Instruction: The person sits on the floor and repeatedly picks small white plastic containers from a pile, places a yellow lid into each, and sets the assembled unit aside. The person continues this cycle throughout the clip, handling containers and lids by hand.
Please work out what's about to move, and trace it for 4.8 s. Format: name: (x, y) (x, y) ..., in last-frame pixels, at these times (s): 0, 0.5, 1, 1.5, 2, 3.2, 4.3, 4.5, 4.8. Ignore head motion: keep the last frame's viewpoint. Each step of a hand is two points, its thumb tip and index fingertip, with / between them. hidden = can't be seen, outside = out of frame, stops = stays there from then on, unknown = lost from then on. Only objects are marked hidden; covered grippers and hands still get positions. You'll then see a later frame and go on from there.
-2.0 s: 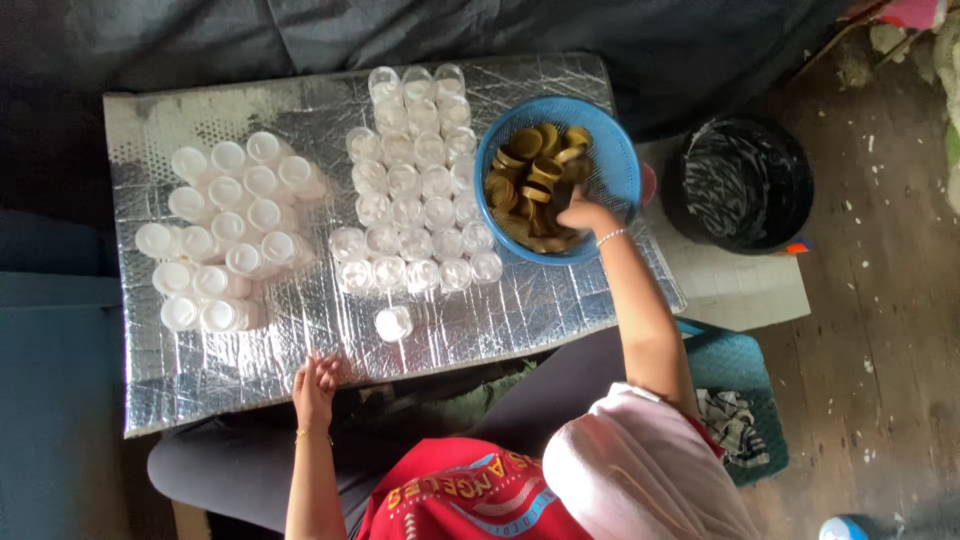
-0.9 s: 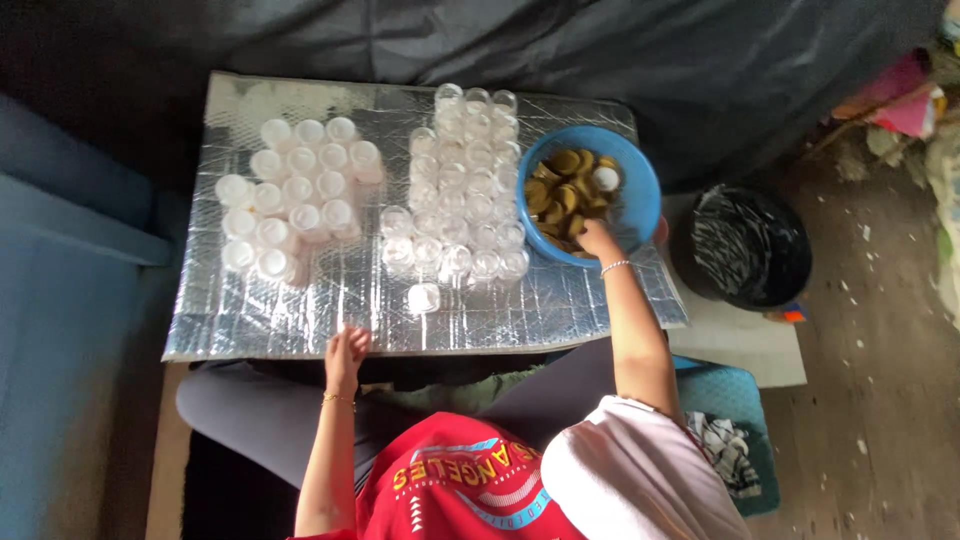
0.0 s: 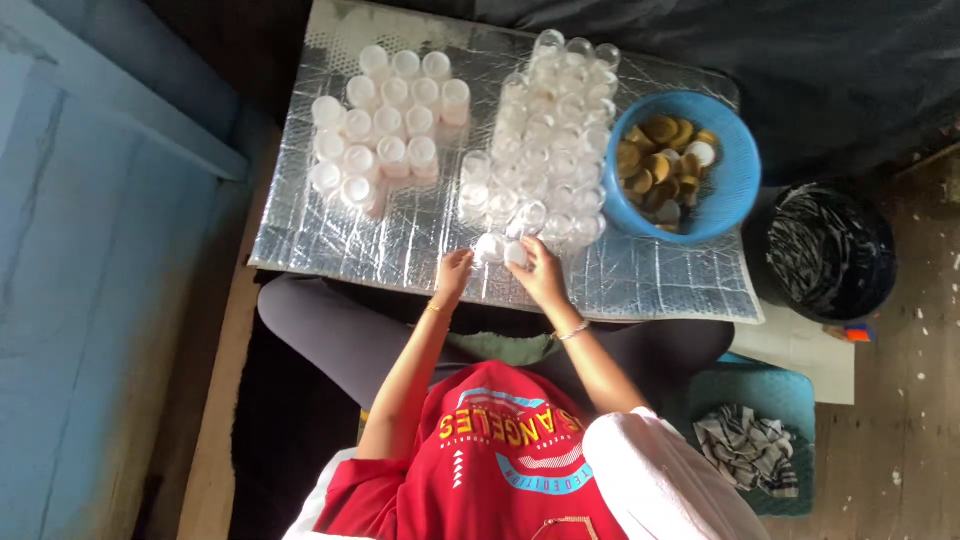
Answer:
small clear plastic jar: (489, 249) (491, 249) (494, 251) (493, 253) (485, 254) (447, 238) (390, 184) stops
small clear plastic jar: (477, 166) (477, 166) (477, 166) (477, 166) (477, 166) (477, 166) (465, 170) (452, 161) (444, 206)
white round plastic lid: (514, 253) (493, 244) (495, 246) (493, 249) (485, 251) (445, 235) (387, 178) stops
left hand: (476, 248)/(472, 245) (487, 250)/(479, 247) (488, 249)/(479, 244) (484, 253)/(479, 246) (485, 269)/(470, 260) (412, 266)/(409, 267) (400, 262)/(402, 264) stops
right hand: (504, 266)/(522, 235) (488, 259)/(497, 234) (504, 245)/(510, 239) (502, 249)/(506, 245) (501, 248)/(485, 240) (454, 250)/(444, 222) (460, 189)/(457, 150) (453, 179)/(446, 140) (452, 224)/(442, 190)

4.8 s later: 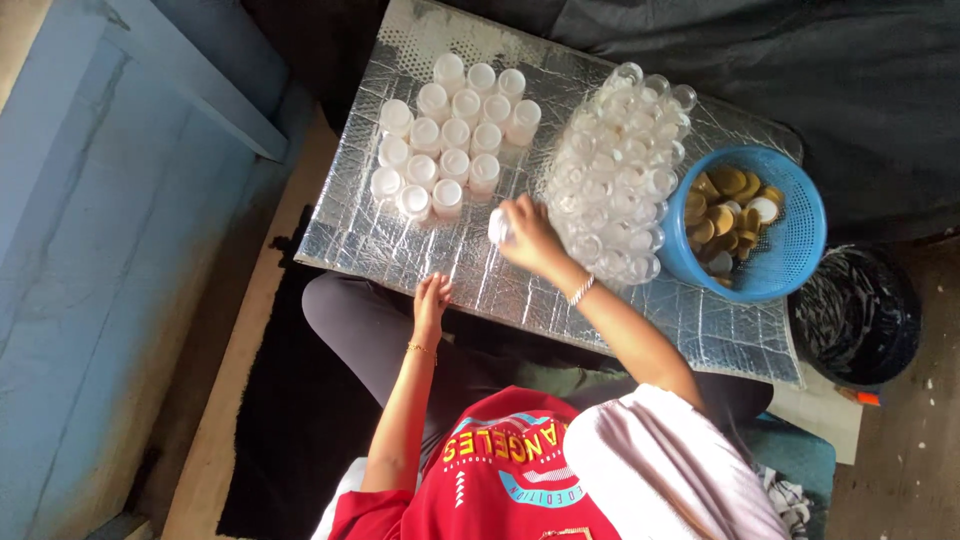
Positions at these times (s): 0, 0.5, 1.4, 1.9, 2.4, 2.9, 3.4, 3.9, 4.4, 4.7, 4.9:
small clear plastic jar: (501, 226) (525, 277) (538, 279) stops
left hand: (439, 272)/(437, 272) (488, 214)/(497, 214) (459, 248)/(460, 244) (459, 251)/(461, 258) (471, 245)/(472, 256) stops
right hand: (507, 246)/(503, 211) (532, 293)/(541, 247) (692, 235)/(711, 190) (689, 245)/(691, 194) (736, 226)/(760, 183) (702, 231)/(711, 211) (704, 232)/(769, 212) (742, 210)/(785, 191) (706, 254)/(705, 228) (747, 236)/(754, 222) (776, 215)/(781, 202)

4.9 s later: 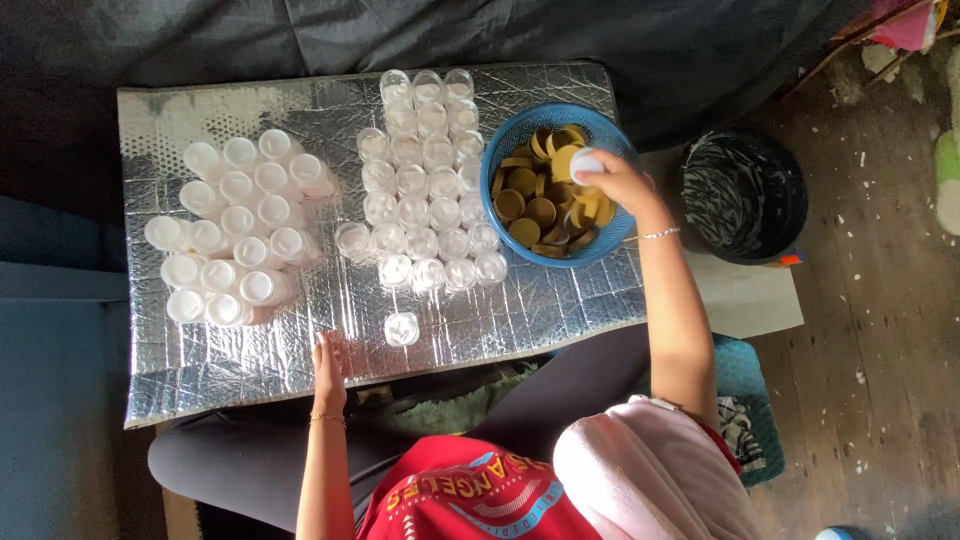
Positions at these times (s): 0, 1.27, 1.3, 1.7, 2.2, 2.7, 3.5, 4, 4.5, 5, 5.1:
right hand: (572, 180)/(576, 162) (560, 182)/(570, 145) (554, 185)/(563, 145) (541, 216)/(523, 192) (566, 187)/(582, 162) (545, 169)/(551, 153) (595, 170)/(586, 162) (549, 204)/(563, 182) (539, 242)/(530, 209) (588, 179)/(584, 161) (597, 194)/(590, 167)

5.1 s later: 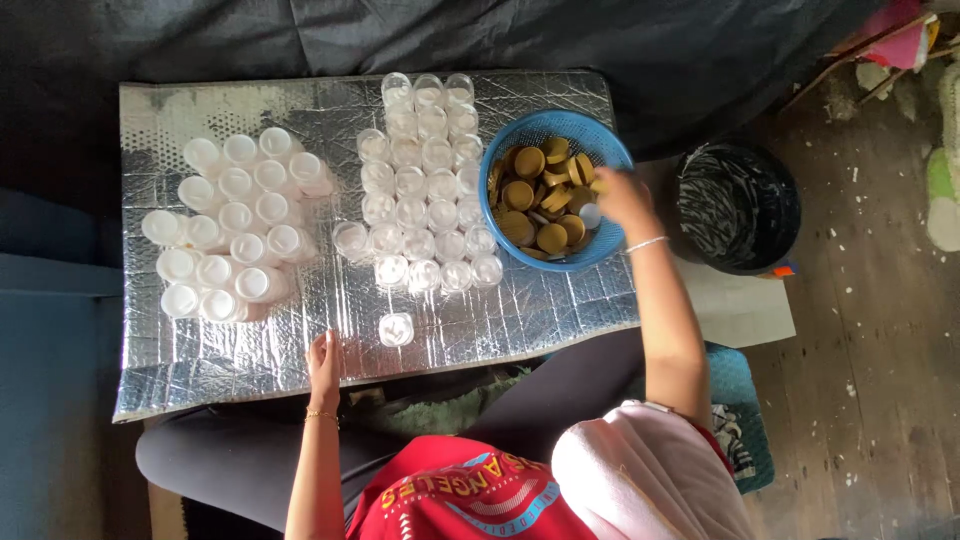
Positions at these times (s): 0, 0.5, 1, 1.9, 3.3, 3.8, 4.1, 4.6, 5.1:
white round plastic lid: hidden hidden (553, 207) (393, 333) (404, 327) (400, 326) (399, 325) (390, 327) (387, 327)
left hand: (334, 330)/(332, 335) (334, 327)/(329, 332) (333, 330)/(329, 334) (387, 328)/(389, 321) (400, 334)/(391, 325) (396, 333)/(392, 334) (396, 335)/(392, 331) (367, 327)/(388, 327) (365, 325)/(388, 326)
right hand: (597, 199)/(590, 173) (528, 233)/(530, 222) (545, 217)/(553, 191) (403, 344)/(398, 340) (407, 333)/(409, 319) (409, 321)/(401, 311) (413, 322)/(397, 313) (397, 329)/(380, 332) (379, 349)/(373, 317)

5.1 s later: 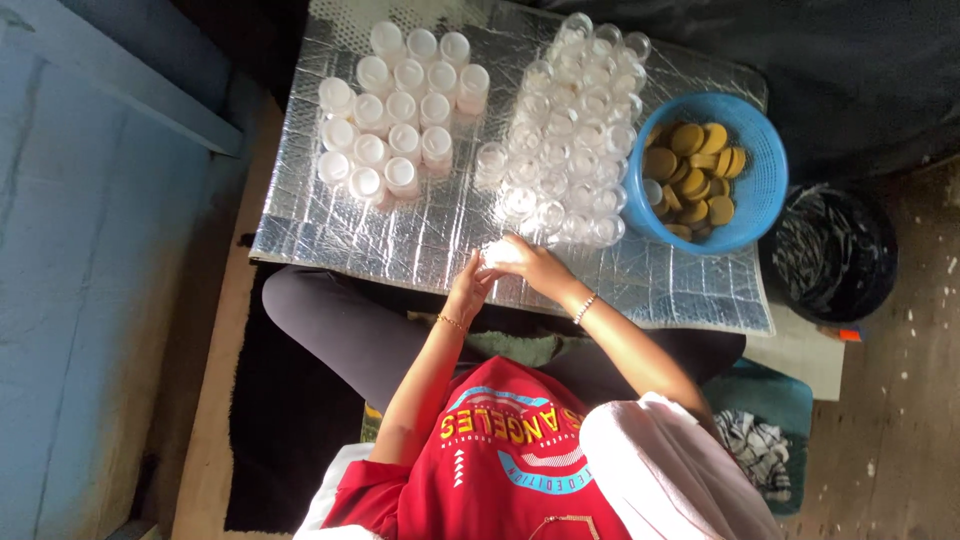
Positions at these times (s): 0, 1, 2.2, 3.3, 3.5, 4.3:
small clear plastic jar: (497, 258) (477, 121) stops
small clear plastic jar: (490, 162) (490, 162) (474, 196) (495, 252) stops
white round plastic lid: (498, 253) (478, 115) (470, 115) stops
left hand: (474, 247)/(486, 256) (402, 258)/(409, 258) (407, 257)/(413, 259) (465, 253)/(428, 236) (465, 251)/(428, 235) (472, 251)/(428, 229)
right hand: (498, 268)/(501, 237) (475, 135)/(483, 101) (481, 203)/(477, 181) (657, 212)/(708, 159) (654, 192)/(685, 146) (653, 215)/(652, 170)

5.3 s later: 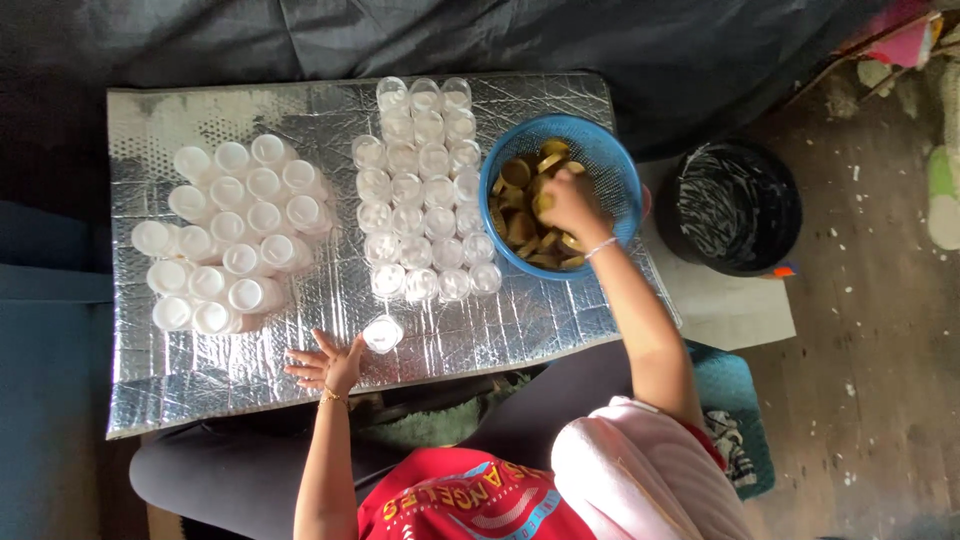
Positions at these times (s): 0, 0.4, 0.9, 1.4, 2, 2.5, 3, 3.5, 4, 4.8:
right hand: (543, 221)/(542, 199) (549, 269)/(558, 201) (551, 230)/(542, 174) (546, 245)/(524, 233) (579, 242)/(586, 228) (549, 236)/(562, 216) (560, 204)/(570, 197) (525, 227)/(550, 205) (561, 214)/(556, 206) (529, 255)/(502, 199)

